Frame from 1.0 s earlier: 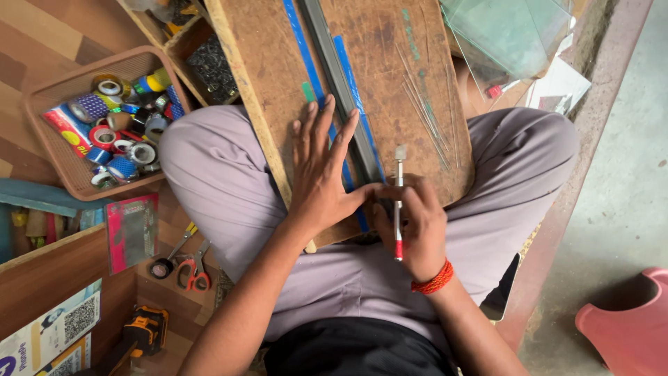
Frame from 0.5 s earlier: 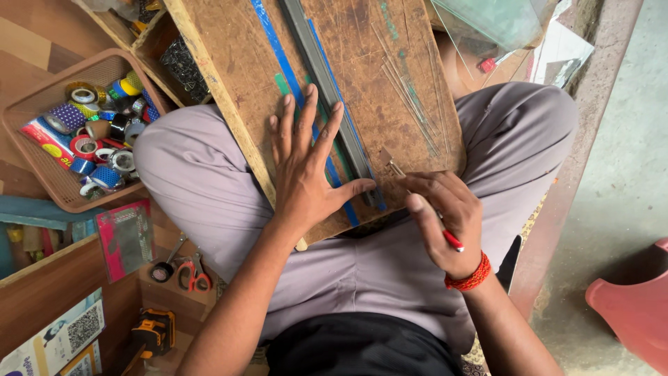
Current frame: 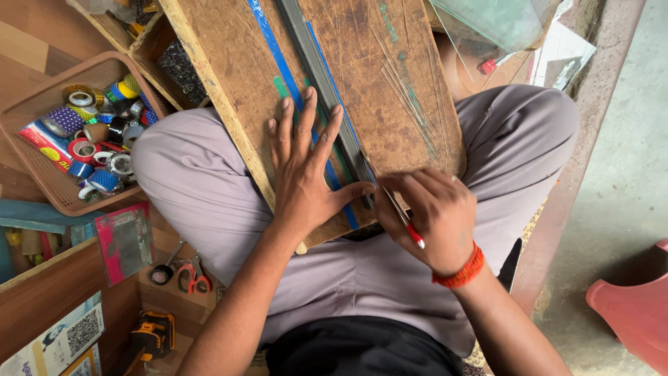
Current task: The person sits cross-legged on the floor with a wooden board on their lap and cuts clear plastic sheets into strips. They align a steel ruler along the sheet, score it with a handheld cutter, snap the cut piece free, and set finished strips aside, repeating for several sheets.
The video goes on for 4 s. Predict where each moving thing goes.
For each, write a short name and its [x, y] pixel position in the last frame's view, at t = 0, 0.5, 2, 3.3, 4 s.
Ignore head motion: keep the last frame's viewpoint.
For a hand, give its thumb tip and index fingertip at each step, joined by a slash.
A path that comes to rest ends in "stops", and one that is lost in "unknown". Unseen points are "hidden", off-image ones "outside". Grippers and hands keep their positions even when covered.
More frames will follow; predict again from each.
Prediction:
glass cutter with red-tipped handle: [392, 202] [376, 157] [413, 174] [441, 115] [456, 100]
long grey steel ruler: [325, 94] [328, 91] [327, 62] [325, 54] [325, 54]
clear rectangular sheet: [326, 167] [324, 168] [341, 168] hidden hidden
bunch of thin clear offcut strips: [410, 102] [410, 102] [410, 102] [397, 73] [407, 65]
left hand: [376, 188]/[337, 107] [379, 187]/[339, 106] [343, 196]/[326, 140] outside outside
right hand: [380, 196]/[383, 184] [361, 151]/[365, 139] [390, 171]/[403, 162] [398, 111]/[436, 79] [421, 96]/[446, 78]

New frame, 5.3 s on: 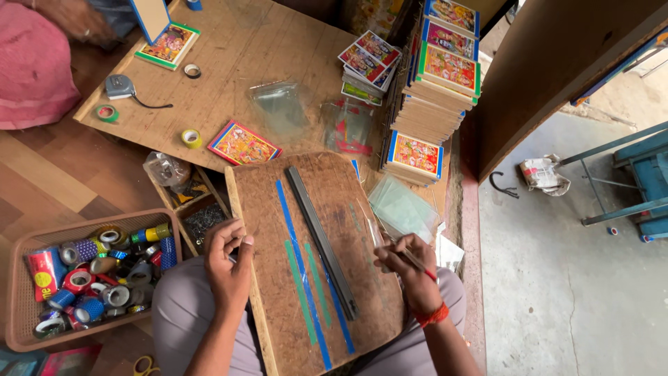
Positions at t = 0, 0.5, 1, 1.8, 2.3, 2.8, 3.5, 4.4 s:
glass cutter with red-tipped handle: [410, 259] [471, 84] [425, 236] [358, 311] [327, 327] [361, 322] outside [315, 283]
long grey steel ruler: [320, 242] [320, 242] [320, 242] [320, 242] [320, 242] [315, 236] [289, 272] [291, 269]
clear rectangular sheet: hidden hidden [400, 210] [306, 289] [286, 314] [294, 318] [294, 326] [288, 312]
left hand: [249, 238]/[240, 225] [245, 235]/[235, 222] [255, 244]/[249, 232] [295, 303]/[287, 283] [256, 312]/[244, 307] [299, 330]/[302, 301] [315, 358]/[297, 284] [318, 358]/[297, 285]
right hand: [386, 249]/[394, 246] [454, 72]/[456, 79] [398, 252]/[423, 232] [323, 323]/[348, 303] [316, 329]/[322, 319] [345, 323]/[355, 319] [340, 372]/[339, 351] [303, 281]/[307, 269]

